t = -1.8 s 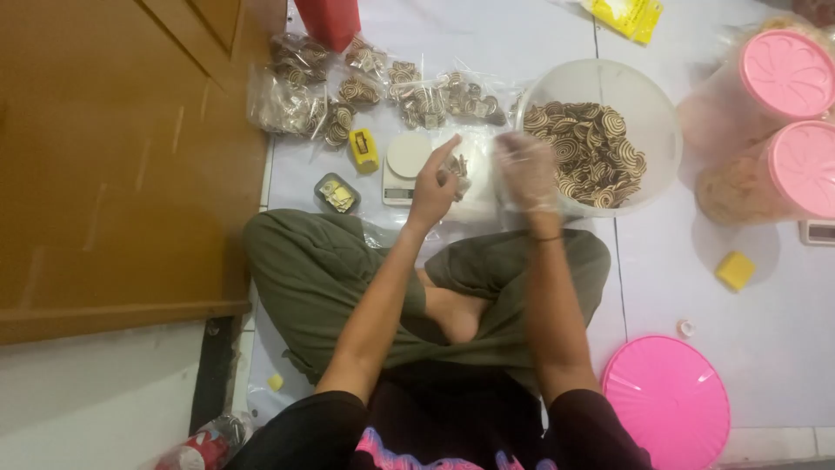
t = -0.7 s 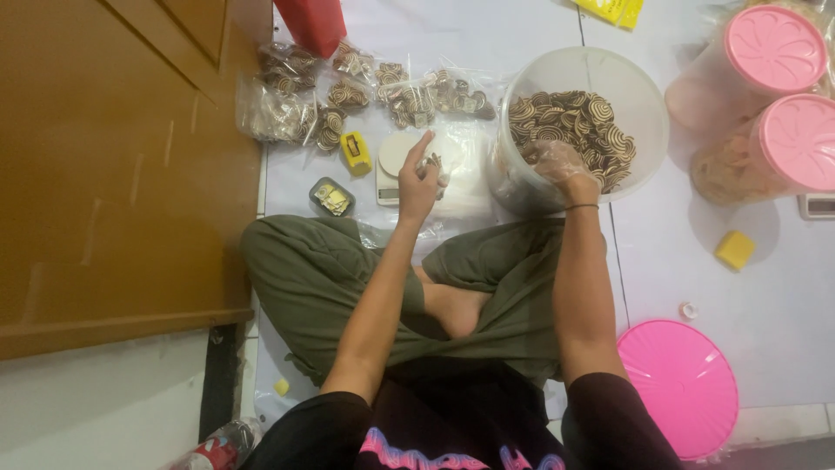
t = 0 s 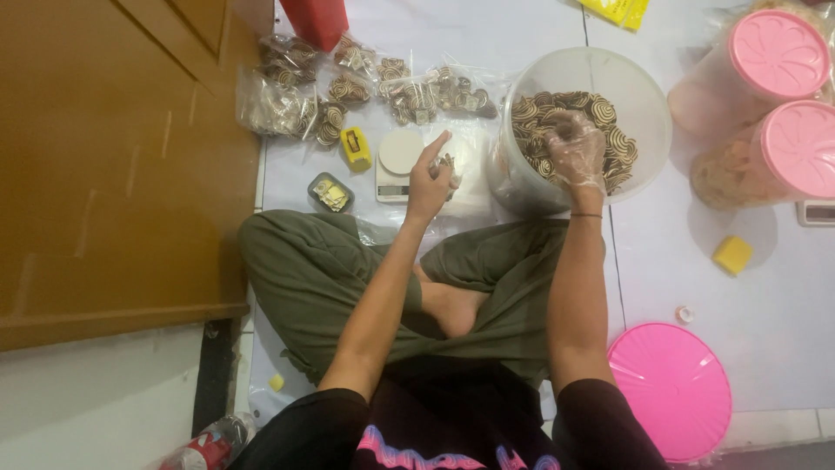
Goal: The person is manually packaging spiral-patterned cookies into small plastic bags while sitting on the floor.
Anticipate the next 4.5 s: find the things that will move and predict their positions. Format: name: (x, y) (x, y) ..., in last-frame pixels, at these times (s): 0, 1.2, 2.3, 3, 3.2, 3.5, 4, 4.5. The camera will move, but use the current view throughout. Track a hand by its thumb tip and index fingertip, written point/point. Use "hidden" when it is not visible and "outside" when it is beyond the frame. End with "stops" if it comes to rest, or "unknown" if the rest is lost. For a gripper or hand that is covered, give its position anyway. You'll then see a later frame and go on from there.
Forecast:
small clear plastic bag of spiral cookies: (446, 171) (457, 172) (459, 172) (453, 167) (456, 171) (464, 176) (453, 172) (423, 186)
left hand: (445, 172)/(448, 132) (457, 177)/(463, 138) (462, 174)/(465, 135) (449, 177)/(454, 135) (452, 176)/(456, 134) (452, 176)/(455, 132) (446, 176)/(449, 130) (413, 168)/(424, 135)
right hand: (550, 135)/(550, 117) (527, 137)/(533, 114) (528, 109)/(531, 100) (544, 128)/(536, 118) (552, 158)/(544, 131) (562, 148)/(550, 145) (456, 158)/(458, 147) (435, 180)/(436, 185)

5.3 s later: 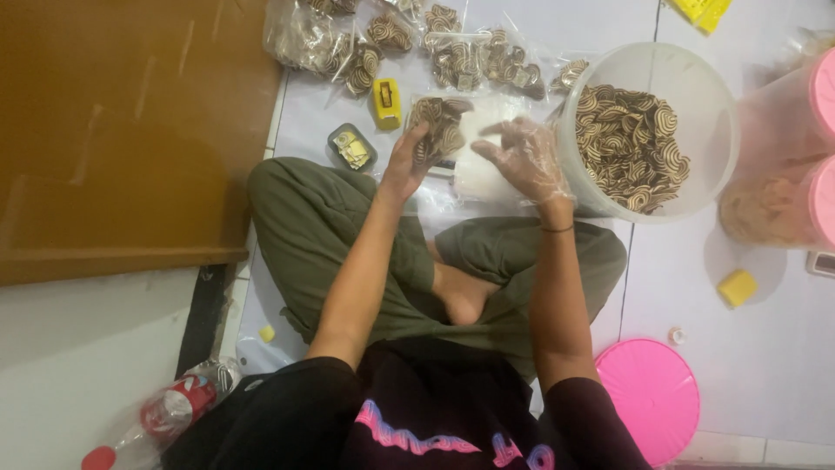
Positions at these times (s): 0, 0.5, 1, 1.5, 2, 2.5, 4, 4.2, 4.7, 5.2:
small clear plastic bag of spiral cookies: (437, 127) (454, 133) (483, 136) (488, 143) (495, 151) (470, 137) (433, 122) stops
left hand: (422, 124)/(431, 117) (432, 132)/(413, 113) (434, 188)/(442, 167) (432, 187)/(441, 166) (404, 144)/(404, 128) (392, 149)/(395, 134) (465, 191)/(471, 158) (473, 186)/(466, 141) (462, 178)/(466, 153) (459, 175)/(463, 154)
right hand: (472, 144)/(486, 134) (482, 121)/(484, 127) (506, 115)/(508, 122) (507, 125)/(506, 136) (516, 135)/(512, 142) (487, 106)/(481, 103) (481, 137)/(484, 131) (480, 136)/(478, 137) (474, 148)/(471, 140) (527, 147)/(525, 128)

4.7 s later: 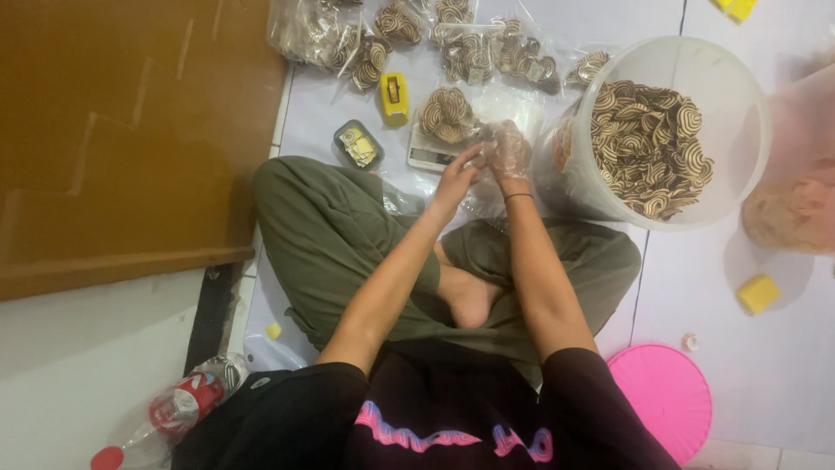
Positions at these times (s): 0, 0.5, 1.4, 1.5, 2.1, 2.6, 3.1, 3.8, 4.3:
left hand: (476, 173)/(480, 146) (472, 170)/(477, 147) (479, 173)/(476, 145) (477, 172)/(475, 145) (475, 173)/(476, 151) (465, 179)/(477, 171) (467, 188)/(473, 164) (463, 169)/(456, 139) (459, 163)/(452, 135)
right hand: (487, 141)/(485, 132) (546, 144)/(546, 125) (499, 145)/(493, 136) (487, 138)/(484, 132) (480, 136)/(486, 135) (625, 121)/(632, 112) (525, 149)/(524, 141) (457, 131)/(466, 127) (484, 122)/(479, 120)

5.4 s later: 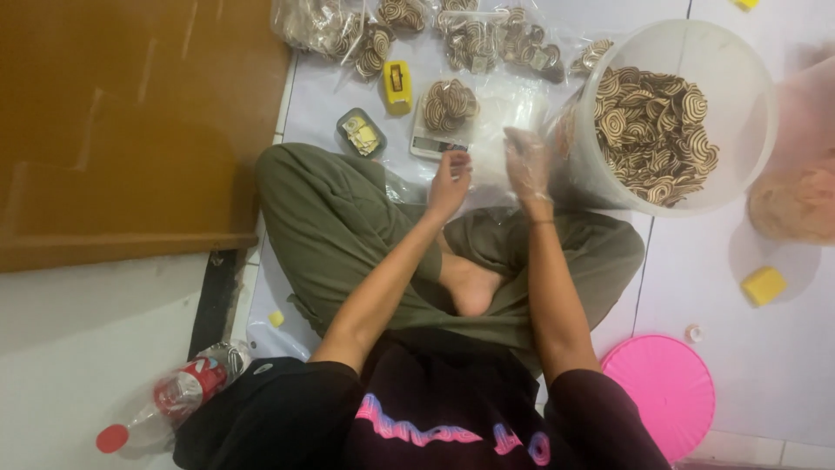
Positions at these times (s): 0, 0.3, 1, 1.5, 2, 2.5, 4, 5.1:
spiral cookie: hidden hidden (473, 106) (510, 114) (612, 113) hidden hidden hidden
left hand: (466, 174)/(467, 154) (468, 157)/(459, 132) (469, 157)/(463, 132) (468, 168)/(469, 149) (476, 177)/(488, 162) (469, 176)/(476, 159) (465, 156)/(466, 129) (471, 174)/(478, 157)
right hand: (508, 141)/(505, 127) (476, 125)/(473, 116) (479, 123)/(479, 125) (515, 133)/(513, 120) (618, 124)/(627, 113) (501, 130)/(498, 121) (472, 139)/(457, 115) (526, 148)/(527, 110)

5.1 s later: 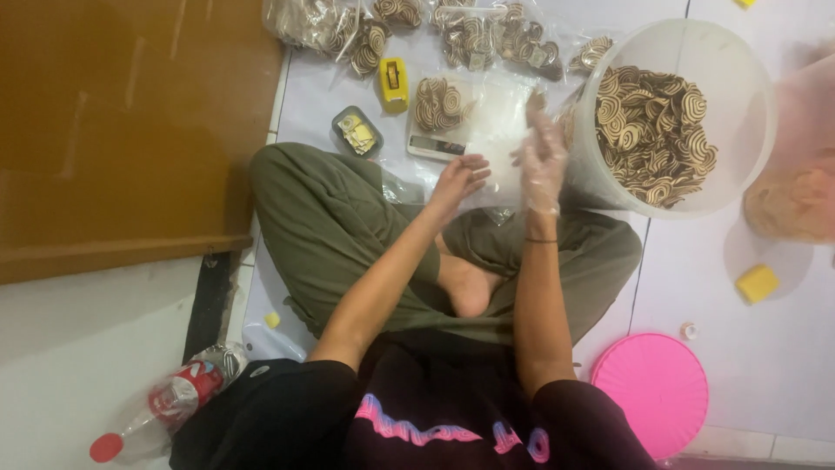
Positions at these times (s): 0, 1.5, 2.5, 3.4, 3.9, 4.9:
left hand: (472, 172)/(479, 155) (469, 172)/(478, 153) (470, 177)/(481, 156) (471, 177)/(481, 157) (454, 174)/(463, 157) (470, 173)/(483, 165)
right hand: (528, 146)/(530, 108) (656, 140)/(647, 122) (630, 131)/(610, 121) (656, 118)/(657, 92) (525, 130)/(532, 132) (510, 119)/(521, 108)

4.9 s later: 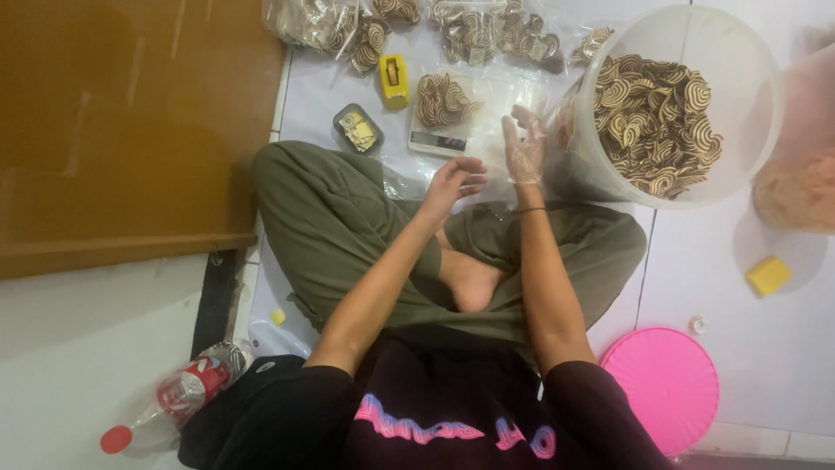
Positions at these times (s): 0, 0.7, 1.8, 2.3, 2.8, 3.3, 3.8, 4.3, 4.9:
small clear plastic bag of spiral cookies: (444, 101) (505, 75) (482, 132) (489, 155) (505, 174) (514, 171) (483, 184) (498, 161) (476, 183)
left hand: (466, 172)/(479, 164) (433, 128)/(449, 123) (459, 116)/(455, 89) (442, 99)/(441, 55) (476, 151)/(475, 139) (474, 156)/(467, 136) (522, 138)/(524, 133) (473, 100)/(464, 67) (408, 89)/(410, 79)
right hand: (504, 117)/(516, 106) (480, 61)/(479, 65) (519, 116)/(519, 118) (527, 138)/(522, 133) (531, 152)/(530, 147) (537, 157)/(532, 153) (497, 175)/(492, 161) (532, 150)/(526, 140) (508, 156)/(502, 152)

